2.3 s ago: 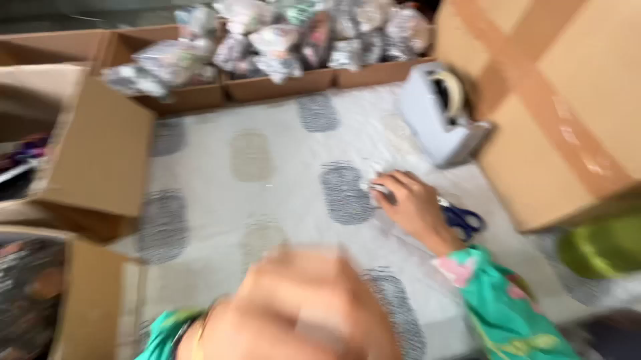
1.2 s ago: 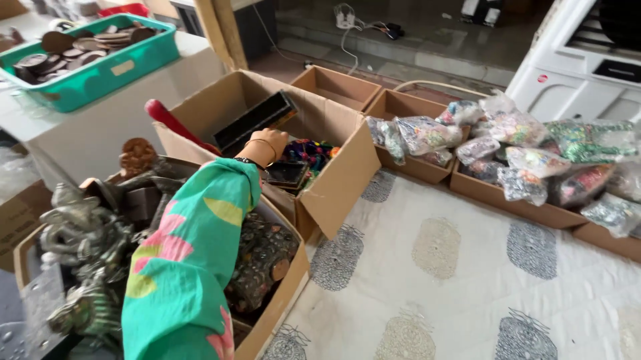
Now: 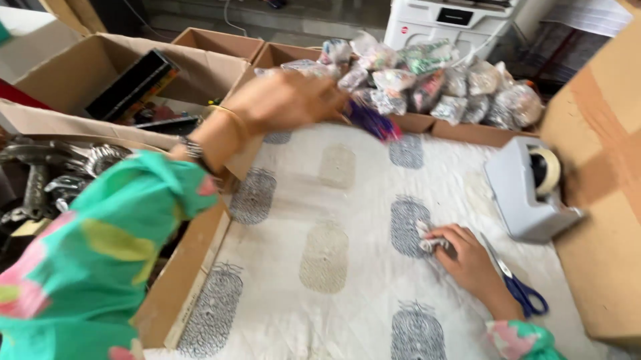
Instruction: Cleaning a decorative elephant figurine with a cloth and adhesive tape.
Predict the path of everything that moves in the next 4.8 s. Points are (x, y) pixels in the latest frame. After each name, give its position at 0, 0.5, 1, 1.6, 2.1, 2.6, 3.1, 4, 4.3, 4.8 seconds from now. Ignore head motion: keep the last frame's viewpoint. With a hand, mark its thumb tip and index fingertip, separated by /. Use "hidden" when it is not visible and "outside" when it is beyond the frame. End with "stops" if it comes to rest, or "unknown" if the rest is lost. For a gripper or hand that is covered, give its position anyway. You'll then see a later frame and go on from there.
purple painted animal figurine: (371, 120) (408, 217) (394, 220) (407, 209) stops
small white cloth: (429, 238) (446, 234) (399, 203) (428, 188) (436, 202) (432, 199) (443, 199) (424, 215) (430, 226) (473, 216)
left hand: (328, 111)/(349, 89) (379, 213)/(372, 206) (382, 229)/(396, 200) (392, 219)/(396, 180) (295, 121)/(326, 122) (305, 134)/(319, 137) (310, 118)/(337, 118) (326, 133)/(382, 137) (362, 137)/(407, 136) (371, 143)/(409, 146)
right hand: (438, 250)/(431, 238) (454, 243)/(450, 228) (417, 212)/(421, 192) (438, 202)/(428, 190) (444, 204)/(437, 194) (439, 202)/(433, 191) (452, 205)/(442, 194) (434, 213)/(425, 207) (411, 214)/(422, 203) (417, 216)/(418, 207)

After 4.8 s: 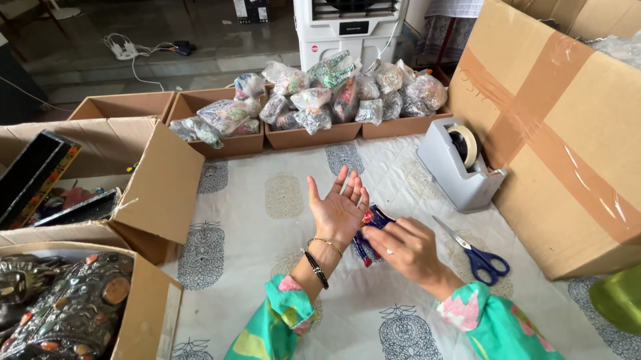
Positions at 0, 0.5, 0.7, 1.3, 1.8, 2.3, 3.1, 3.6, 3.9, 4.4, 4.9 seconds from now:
purple painted animal figurine: (370, 224) (370, 224) (370, 224) (370, 224) (370, 224) (370, 224) (366, 229) (370, 221) (349, 223) (374, 216) (370, 219)
small white cloth: (422, 220) (449, 202) (448, 197) (451, 198) (420, 234) (415, 214) (415, 201) (434, 204) (362, 211) (402, 206) (389, 209)
left hand: (307, 176)/(345, 169) (284, 152)/(291, 147) (281, 151)/(284, 146) (256, 148)/(257, 144) (380, 200)/(383, 198) (247, 195)/(251, 175) (342, 248)/(341, 222) (341, 218)/(355, 199) (349, 220)/(358, 203) (363, 214)/(366, 196) (358, 206)/(359, 196)
right hand: (369, 237)/(366, 229) (441, 199)/(448, 199) (443, 197)/(449, 190) (441, 197)/(445, 195) (399, 218)/(391, 204) (401, 214)/(403, 206) (421, 212)/(408, 210) (418, 204)/(425, 201) (376, 234)/(356, 225) (408, 216)/(405, 216) (394, 221)/(395, 214)

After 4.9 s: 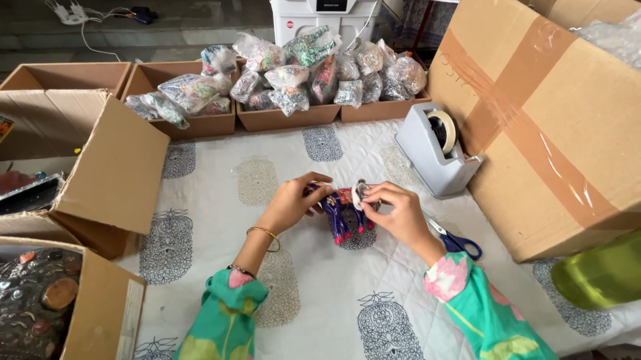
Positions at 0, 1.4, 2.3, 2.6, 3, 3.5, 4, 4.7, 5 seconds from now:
purple painted animal figurine: (342, 205) (349, 212) (349, 212) (342, 219) (350, 210) stops
small white cloth: (361, 194) (371, 188) (367, 196) (341, 205) (373, 190) (373, 196) (363, 200) (376, 196) (354, 201)
left hand: (329, 191)/(329, 182) (333, 196)/(332, 197) stops
right hand: (365, 206)/(367, 199) (378, 194)/(369, 190) (371, 201)/(367, 197) (361, 203)/(353, 197) (382, 193)/(371, 186) (383, 197)/(373, 190) (378, 206)/(366, 201) (388, 199)/(378, 191) (372, 204)/(353, 199)

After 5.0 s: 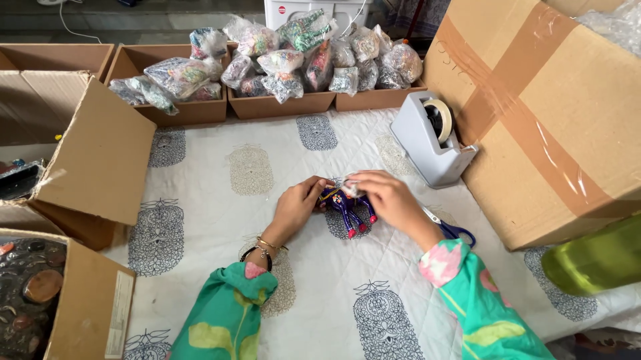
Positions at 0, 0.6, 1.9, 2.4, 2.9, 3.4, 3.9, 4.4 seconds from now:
small white cloth: (351, 188) (346, 193) (369, 180) (342, 197) (371, 180) (318, 219) (335, 226) (330, 211)
left hand: (324, 182)/(330, 186) (323, 181)/(330, 186) (321, 179)/(330, 185) (322, 180)/(327, 184) (323, 178)/(323, 170) (317, 175)/(316, 167) (325, 184)/(328, 178) (320, 177)/(315, 160)
right hand: (369, 191)/(350, 186) (363, 195)/(345, 193) (379, 183)/(369, 179) (340, 222)/(331, 189) (370, 189)/(360, 175) (322, 251)/(319, 214) (343, 221)/(332, 213) (357, 215)/(334, 197)

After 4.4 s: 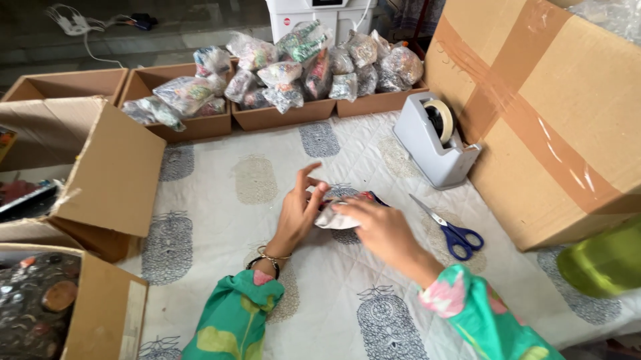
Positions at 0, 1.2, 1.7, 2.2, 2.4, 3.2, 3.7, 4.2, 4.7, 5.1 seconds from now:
purple painted animal figurine: (361, 200) (347, 206) (344, 203) (344, 208) (347, 207) (352, 200) (353, 201) (351, 204) stops
small white cloth: (335, 217) (365, 203) (358, 204) (359, 204) (363, 201) (378, 185) (378, 185) (367, 192) (366, 191) (354, 192)
left hand: (323, 184)/(319, 167) (361, 242)/(350, 192) (359, 238)/(344, 181) (359, 238)/(344, 186) (361, 233)/(342, 183) (348, 231)/(343, 183) (348, 233)/(344, 186) (351, 232)/(344, 186) (355, 232)/(344, 185) (362, 232)/(340, 185)
right hand: (361, 220)/(338, 203) (365, 203)/(361, 194) (357, 206)/(357, 194) (361, 200)/(355, 188) (364, 201)/(353, 190) (392, 183)/(376, 176) (391, 180)/(377, 171) (378, 187)/(360, 180) (365, 202)/(359, 186) (364, 193)/(352, 182)

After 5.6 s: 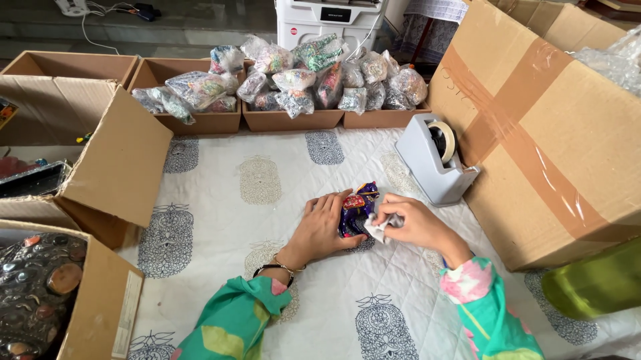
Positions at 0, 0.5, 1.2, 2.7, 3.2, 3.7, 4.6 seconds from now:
small white cloth: (378, 227) (369, 203) (384, 196) (357, 192) (364, 198) (375, 225) (378, 194)
left hand: (364, 242)/(348, 190) (365, 242)/(348, 190) (363, 239)/(351, 192) (351, 221)/(340, 187) (347, 216)/(338, 196) stops
right hand: (387, 229)/(381, 222) (376, 206)/(370, 198) (394, 199)/(379, 187) (375, 201)/(358, 193) (372, 207)/(363, 200) (379, 228)/(378, 234) (388, 201)/(377, 194)

